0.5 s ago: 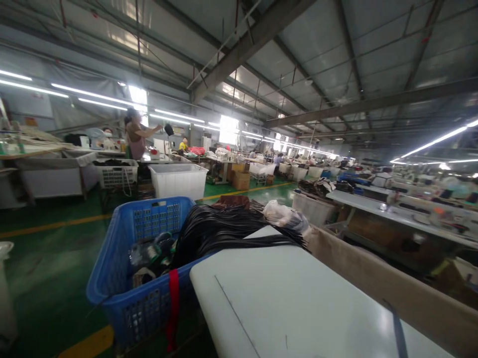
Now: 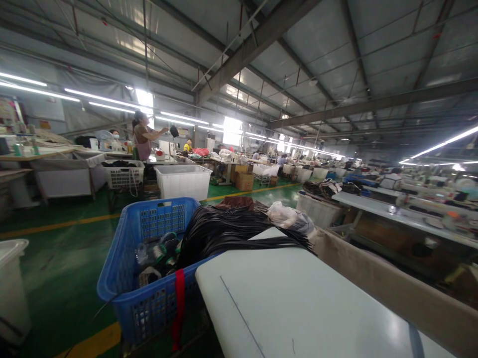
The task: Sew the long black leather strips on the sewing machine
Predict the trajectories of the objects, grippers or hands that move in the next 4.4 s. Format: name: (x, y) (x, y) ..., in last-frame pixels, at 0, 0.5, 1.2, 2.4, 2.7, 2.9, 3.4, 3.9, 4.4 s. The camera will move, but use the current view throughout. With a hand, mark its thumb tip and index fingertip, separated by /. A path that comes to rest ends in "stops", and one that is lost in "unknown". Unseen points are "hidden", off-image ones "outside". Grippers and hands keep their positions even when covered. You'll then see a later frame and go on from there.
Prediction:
long black leather strip: hidden outside outside outside outside outside outside outside (386, 347)

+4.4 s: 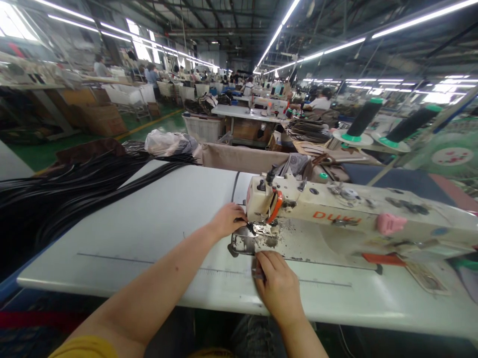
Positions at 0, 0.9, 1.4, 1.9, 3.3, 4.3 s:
long black leather strip: (235, 189) (222, 203) (226, 212) (217, 231) (201, 263) (248, 303)
small metal thread snips: (258, 271) (259, 269) (270, 260) (328, 261) hidden (287, 273)
left hand: (245, 223)/(247, 221) (244, 237)/(247, 237) (258, 253)/(252, 243) (254, 264)/(251, 248) (256, 274)/(259, 247) (255, 279)/(255, 250)
right hand: (262, 266)/(255, 255) (261, 265)/(256, 254) (272, 258)/(267, 248) (322, 240)/(317, 225) unknown

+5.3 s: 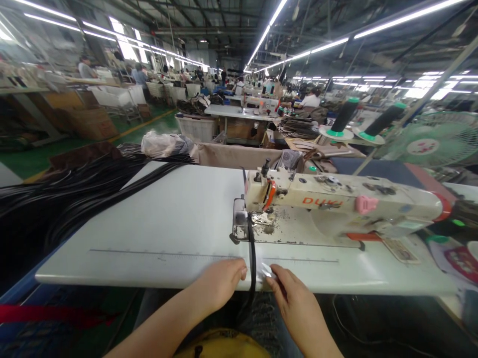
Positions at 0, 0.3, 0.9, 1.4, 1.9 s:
small metal thread snips: (270, 273) (265, 272) (265, 271) (260, 273) (264, 269)
left hand: (243, 270)/(242, 281) (242, 271)/(242, 282) (243, 272)/(241, 284) (243, 273)/(241, 284) (242, 284)/(241, 296)
right hand: (271, 276)/(268, 268) (265, 274)/(267, 275) (264, 272)/(267, 277) (261, 274)/(263, 279) (265, 269)/(267, 272)

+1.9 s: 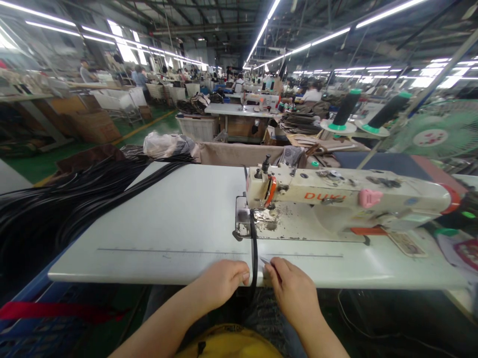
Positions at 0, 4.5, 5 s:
long black leather strip: (255, 271) (247, 182) (247, 178)
small metal thread snips: (267, 265) hidden (286, 283)
left hand: (246, 280)/(246, 292) (246, 230)/(256, 224) (244, 212)/(247, 205)

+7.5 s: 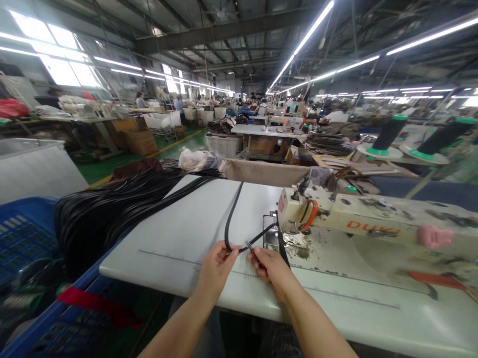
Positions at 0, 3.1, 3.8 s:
long black leather strip: (283, 254) (282, 243) (282, 250)
small metal thread snips: (252, 251) (288, 278) hidden
left hand: (238, 250)/(234, 249) (204, 237)/(209, 230) (275, 265)/(284, 253)
right hand: (253, 243)/(248, 258) (286, 275)/(282, 255) (286, 280)/(286, 262)

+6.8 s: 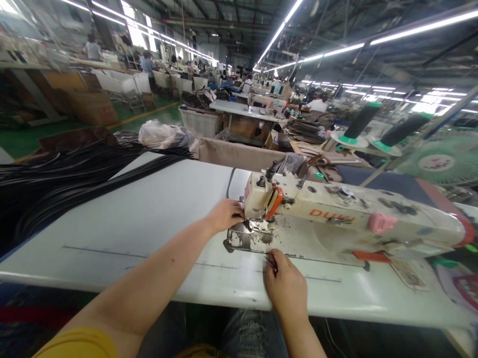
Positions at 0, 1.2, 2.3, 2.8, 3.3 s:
long black leather strip: (229, 185) (224, 202) (196, 248) (191, 250) (198, 227)
small metal thread snips: (272, 263) (269, 263) outside outside hidden
left hand: (243, 219)/(244, 217) (245, 238)/(246, 236) (248, 259)/(248, 250) stops
right hand: (275, 265)/(269, 254) (273, 265)/(269, 255) (369, 347)/(339, 336) outside unknown

